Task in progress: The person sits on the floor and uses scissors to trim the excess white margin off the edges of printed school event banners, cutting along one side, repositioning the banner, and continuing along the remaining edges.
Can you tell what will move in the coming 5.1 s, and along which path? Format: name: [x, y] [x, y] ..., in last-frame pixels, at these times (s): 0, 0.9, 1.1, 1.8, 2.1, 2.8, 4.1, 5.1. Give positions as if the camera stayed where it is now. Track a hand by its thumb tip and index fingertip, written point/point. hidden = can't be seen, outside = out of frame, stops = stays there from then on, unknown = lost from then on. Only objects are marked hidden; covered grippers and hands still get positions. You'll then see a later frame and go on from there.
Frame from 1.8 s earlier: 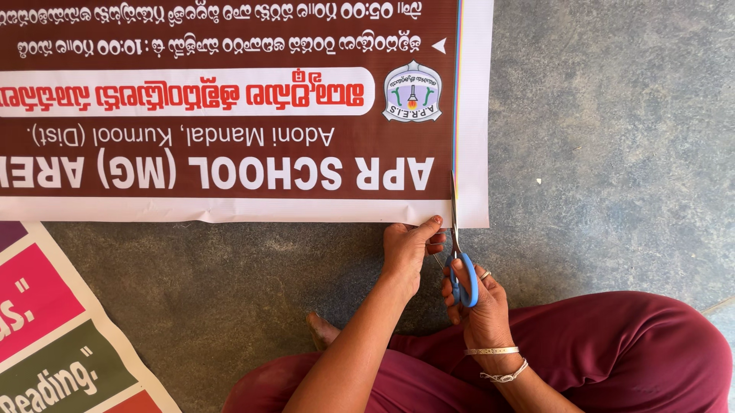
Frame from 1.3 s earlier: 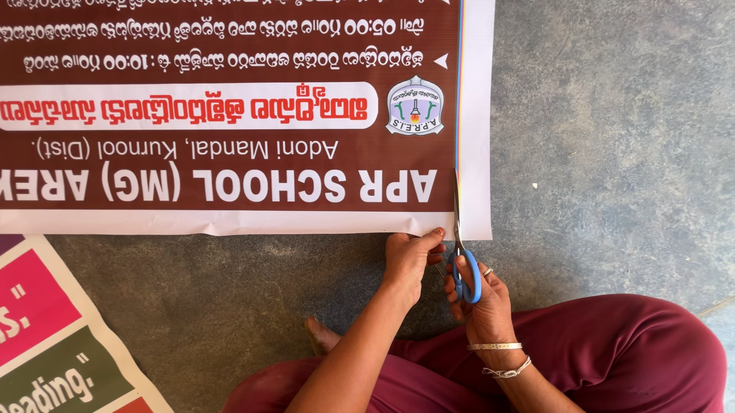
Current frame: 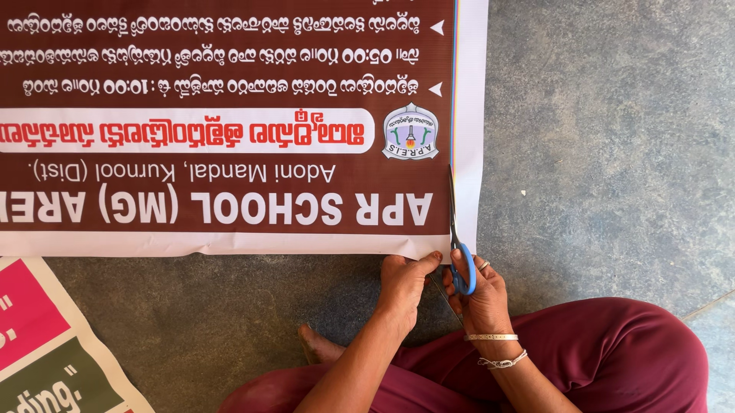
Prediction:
blue-handled scissors: [456, 237] [465, 216] [468, 212] [467, 191] [462, 190] [473, 181] [470, 165] [469, 139]
maroon APR School banner: [239, 126] [247, 119] [248, 119] [248, 111] [259, 104] stops
left hand: [439, 255]/[440, 254] [449, 259]/[449, 258] [451, 260]/[451, 255] [450, 262]/[448, 257] [444, 264]/[430, 272] [451, 303]/[467, 245] [450, 322]/[464, 252] [456, 321]/[462, 260]
right hand: [460, 252]/[456, 260] [471, 230]/[469, 243] [475, 224]/[471, 238] [471, 202]/[468, 211] [465, 201]/[461, 211] [478, 194]/[470, 206] [476, 177]/[466, 190] [473, 148]/[464, 163]

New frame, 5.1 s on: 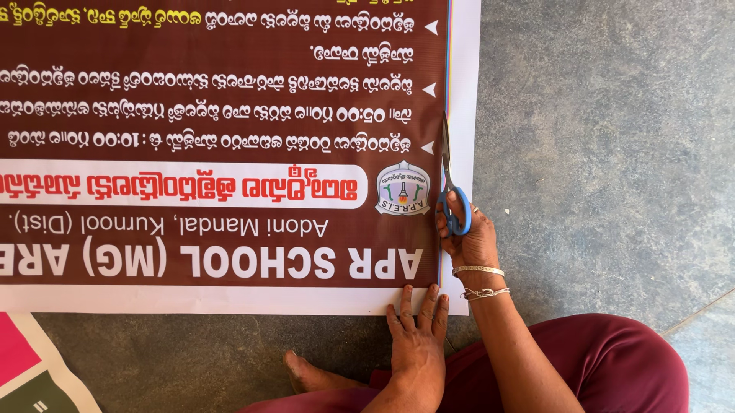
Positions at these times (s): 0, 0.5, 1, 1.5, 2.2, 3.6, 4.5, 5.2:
blue-handled scissors: [449, 182] [448, 166] [450, 153] [453, 140] [457, 129] [460, 86] [464, 52] [467, 33]
left hand: [434, 360]/[441, 297] [435, 363]/[438, 298] [440, 371]/[440, 301] [449, 361]/[445, 302] [448, 357]/[449, 309] [446, 362]/[451, 317] [441, 347]/[454, 318] [452, 335]/[454, 315]
right hand: [453, 192]/[444, 205] [452, 176]/[444, 191] [455, 164]/[444, 181] [457, 152]/[449, 170] [462, 138]/[451, 155] [465, 92]/[457, 113] [469, 52]/[462, 79] [470, 31]/[465, 57]

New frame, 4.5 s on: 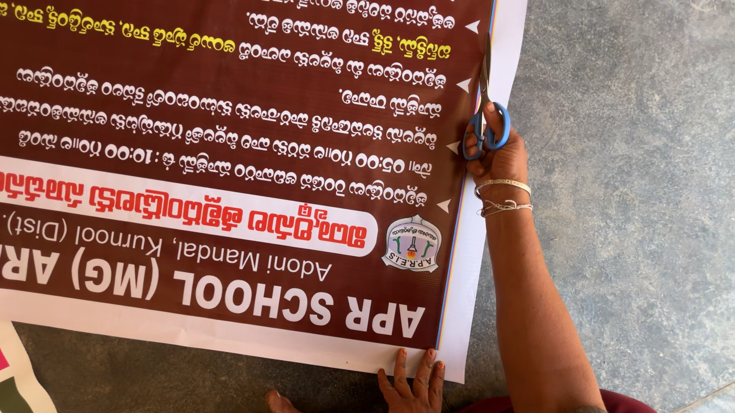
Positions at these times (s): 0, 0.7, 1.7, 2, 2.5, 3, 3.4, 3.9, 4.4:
blue-handled scissors: [485, 101] [489, 83] [498, 46] [500, 38] [501, 26] [504, 17] [507, 13] [510, 10] [513, 8]
left hand: [424, 390]/[441, 361] [437, 379]/[442, 359] [448, 379]/[448, 362] [452, 376]/[450, 361] [453, 392]/[449, 368] [455, 387]/[450, 365] [454, 383]/[448, 361] [453, 378]/[446, 358] [448, 373]/[440, 354]
right hand: [489, 102]/[479, 125] [493, 82]/[485, 105] [501, 33]/[493, 62] [502, 24]/[494, 55] [504, 6]/[499, 39] outside/[505, 16] outside/[507, 5] outside outside

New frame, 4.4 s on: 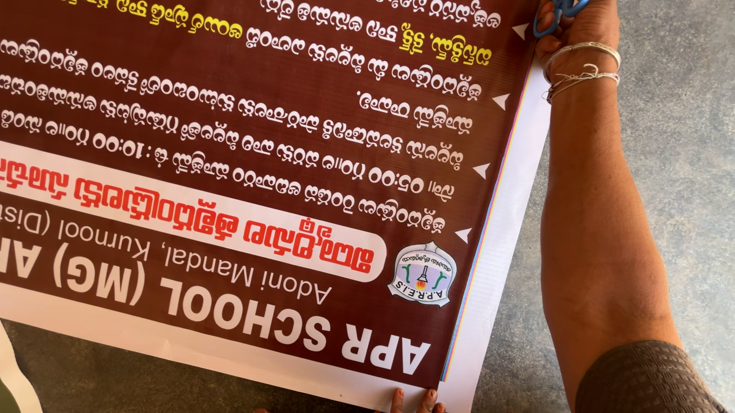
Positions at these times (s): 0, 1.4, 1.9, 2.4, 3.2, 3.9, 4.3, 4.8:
blue-handled scissors: [558, 9] [532, 179] [489, 131] [549, 115] [462, 326] outside outside [386, 398]
maroon APR School banner: [266, 189] [310, 119] [384, 77] [413, 99] [376, 119] [454, 90] [459, 73] [391, 142]
left hand: [440, 386]/[433, 366] [398, 271]/[361, 211] [309, 204]/[289, 162] [298, 203]/[248, 159] [316, 280]/[314, 276] [307, 239]/[310, 241] [286, 262]/[290, 261] [316, 303]/[320, 302]
right hand: outside [542, 203]/[560, 174] [495, 147]/[512, 112] [545, 138]/[568, 126] [485, 340]/[468, 355] outside outside [404, 408]/outside

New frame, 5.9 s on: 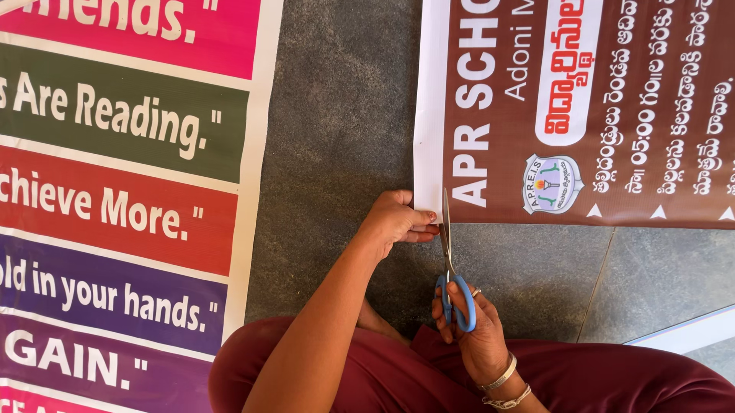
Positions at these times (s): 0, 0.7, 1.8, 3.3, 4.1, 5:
blue-handled scissors: [449, 268] [444, 272] [441, 271] [438, 253] [436, 238] [435, 218]
left hand: [432, 214]/[432, 209] [427, 217]/[427, 213] [424, 229]/[421, 231] [422, 245]/[416, 243] [417, 253]/[405, 254] [405, 265]/[401, 268]
right hand: [456, 282]/[442, 292] [448, 286]/[437, 295] [445, 284]/[436, 293] [443, 269]/[433, 277] [440, 254]/[432, 263] [440, 233]/[432, 242]

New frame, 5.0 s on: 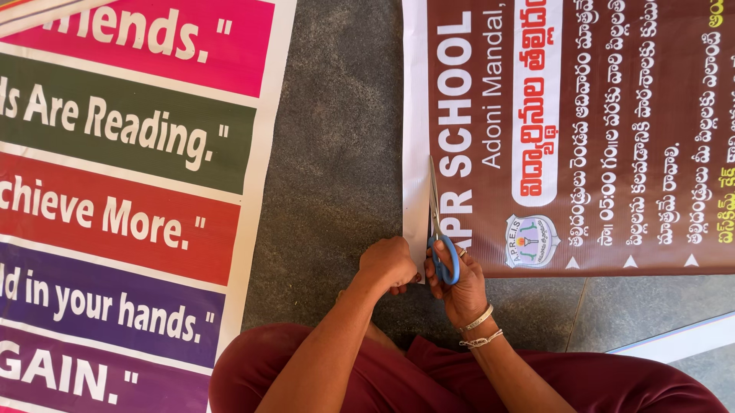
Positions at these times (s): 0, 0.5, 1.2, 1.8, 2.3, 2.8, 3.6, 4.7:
blue-handled scissors: [436, 229] [436, 220] [436, 210] [435, 193] [436, 176] [436, 161] [433, 180] [437, 209]
maroon APR School banner: [572, 138] [574, 140] [572, 142] [571, 142] [572, 140] [574, 139] [557, 149] [557, 149]
left hand: [407, 276]/[402, 280] [408, 278]/[403, 282] [402, 287]/[399, 286] [404, 295]/[400, 293] [401, 299]/[399, 296] [403, 307]/[399, 297] [438, 269]/[424, 242] [421, 281]/[418, 227]
right hand: [442, 244]/[433, 253] [441, 236]/[433, 245] [439, 225]/[433, 235] [439, 205]/[431, 216] [439, 189]/[432, 202] [439, 173]/[431, 187] [436, 193]/[429, 203] [441, 221]/[434, 228]

